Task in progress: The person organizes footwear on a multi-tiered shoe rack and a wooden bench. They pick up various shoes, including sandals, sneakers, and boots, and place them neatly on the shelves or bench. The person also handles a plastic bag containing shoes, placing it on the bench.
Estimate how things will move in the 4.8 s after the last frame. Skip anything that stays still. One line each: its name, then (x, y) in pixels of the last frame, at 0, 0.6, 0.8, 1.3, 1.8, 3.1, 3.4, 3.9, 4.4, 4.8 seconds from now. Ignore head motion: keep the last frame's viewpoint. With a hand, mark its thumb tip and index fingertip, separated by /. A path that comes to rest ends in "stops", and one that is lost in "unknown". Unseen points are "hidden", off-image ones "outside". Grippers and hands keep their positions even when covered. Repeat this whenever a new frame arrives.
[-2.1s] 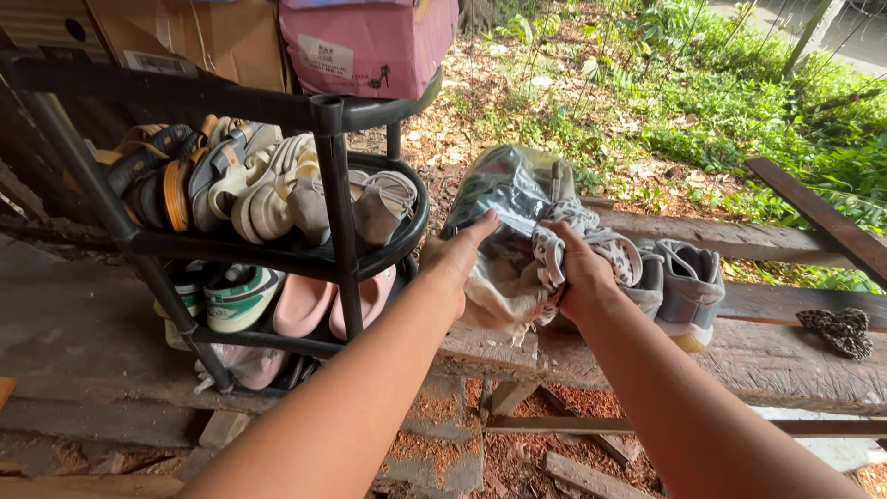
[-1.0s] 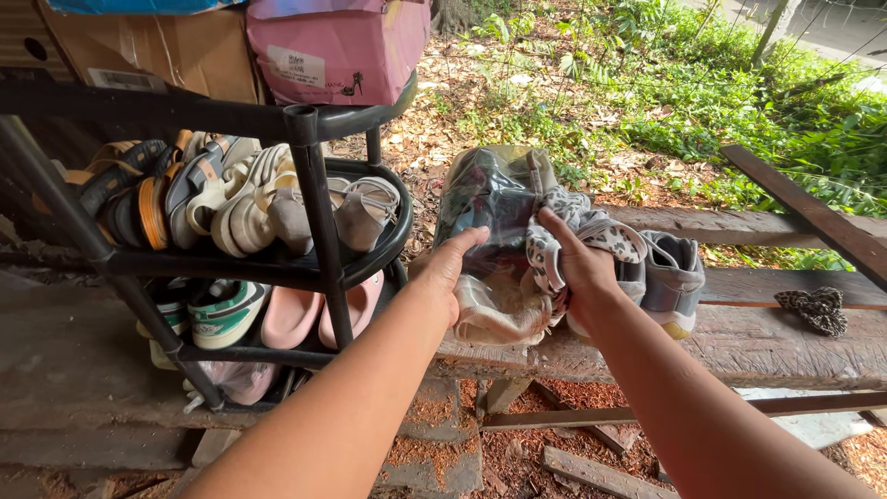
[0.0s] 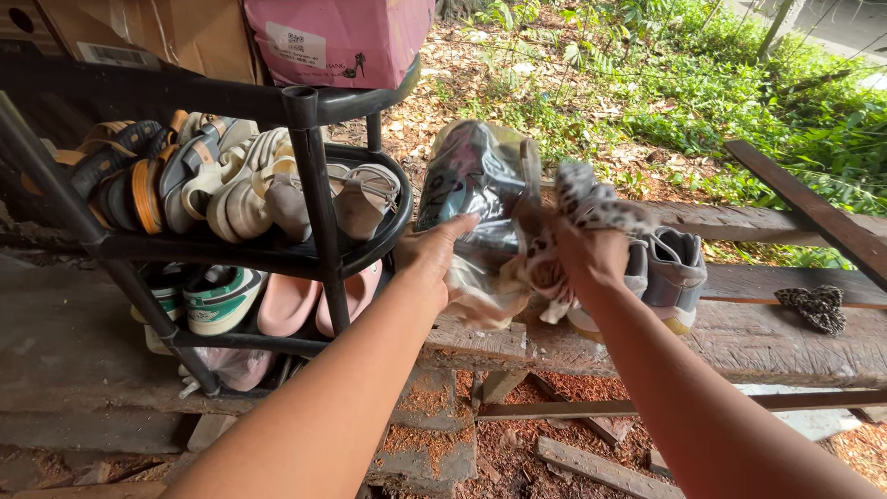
clear plastic bag of shoes: (482, 222) (503, 273) (496, 274) (498, 291) (499, 303) (527, 284) (508, 230) (485, 210) (435, 229) (448, 264)
leopard-print cloth: (582, 229) (534, 176) (526, 174) (517, 177) (511, 195) (563, 204) (577, 231) (589, 233) (512, 299) (512, 299)
left hand: (474, 220)/(429, 233) (502, 243)/(483, 257) (494, 248)/(479, 260) (498, 267)/(485, 262) (505, 278)/(478, 262) (523, 254)/(504, 263) (502, 218)/(483, 232) (474, 198)/(459, 208) (414, 218)/(416, 229) (414, 237)/(415, 257)
right hand: (545, 213)/(569, 221) (516, 188)/(532, 176) (508, 191)/(529, 182) (508, 192)/(539, 185) (496, 211)/(528, 204) (547, 228)/(568, 225) (568, 245)/(586, 232) (577, 216)/(593, 220) (495, 222)/(504, 237) (466, 251)/(479, 255)

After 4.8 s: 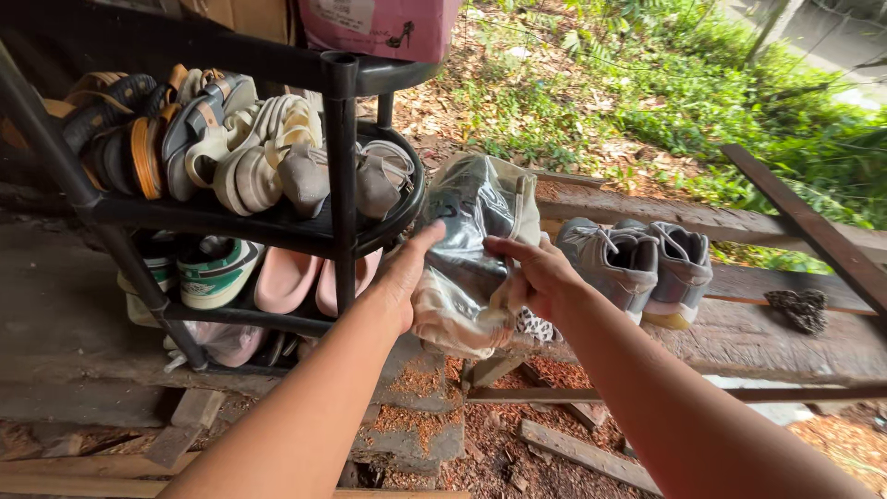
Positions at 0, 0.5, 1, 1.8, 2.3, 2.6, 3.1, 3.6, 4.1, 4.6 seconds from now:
clear plastic bag of shoes: (471, 252) (439, 289) (421, 298) (406, 352) (326, 358) (275, 358) (279, 330) (300, 303) (307, 299) (295, 299)
left hand: (443, 223)/(436, 243) (408, 272)/(405, 272) (389, 298)/(386, 301) (378, 371)/(355, 354) (293, 400)/(299, 379) (237, 381)/(248, 365) (247, 325)/(253, 328) (272, 275)/(273, 280) (285, 264)/(288, 257) (279, 290)/(268, 294)
right hand: (491, 240)/(500, 244) (456, 283)/(463, 285) (441, 301)/(456, 282) (436, 364)/(453, 339) (350, 379)/(379, 334) (285, 352)/(312, 322) (279, 313)/(321, 305) (305, 315)/(343, 280) (318, 289)/(359, 263) (297, 313)/(322, 274)

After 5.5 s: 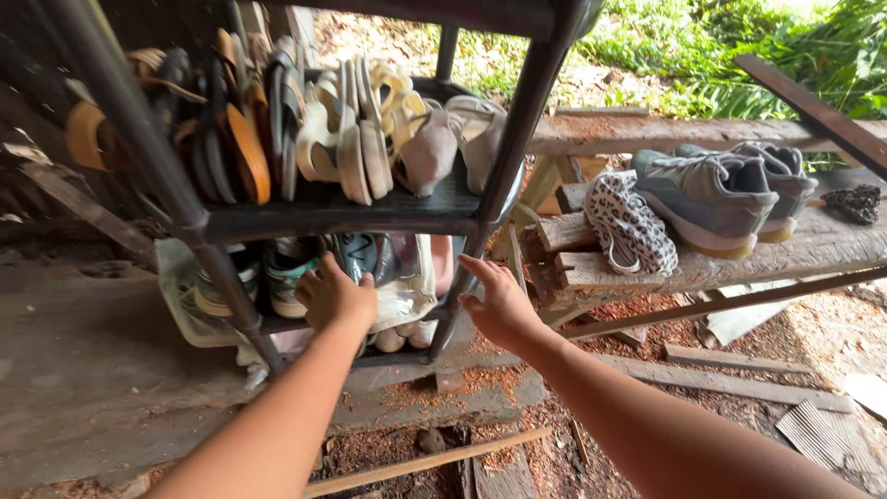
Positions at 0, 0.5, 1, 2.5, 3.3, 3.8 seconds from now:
left hand: (371, 280)/(327, 255) (415, 259)/(374, 210) (534, 225)/(518, 166) (717, 263)/(698, 213) (658, 243)/(658, 199) (634, 232)/(632, 193)
right hand: (459, 297)/(461, 253) (518, 273)/(535, 222) (608, 234)/(626, 188) (714, 245)/(711, 218) (694, 234)/(709, 204) (680, 224)/(696, 185)

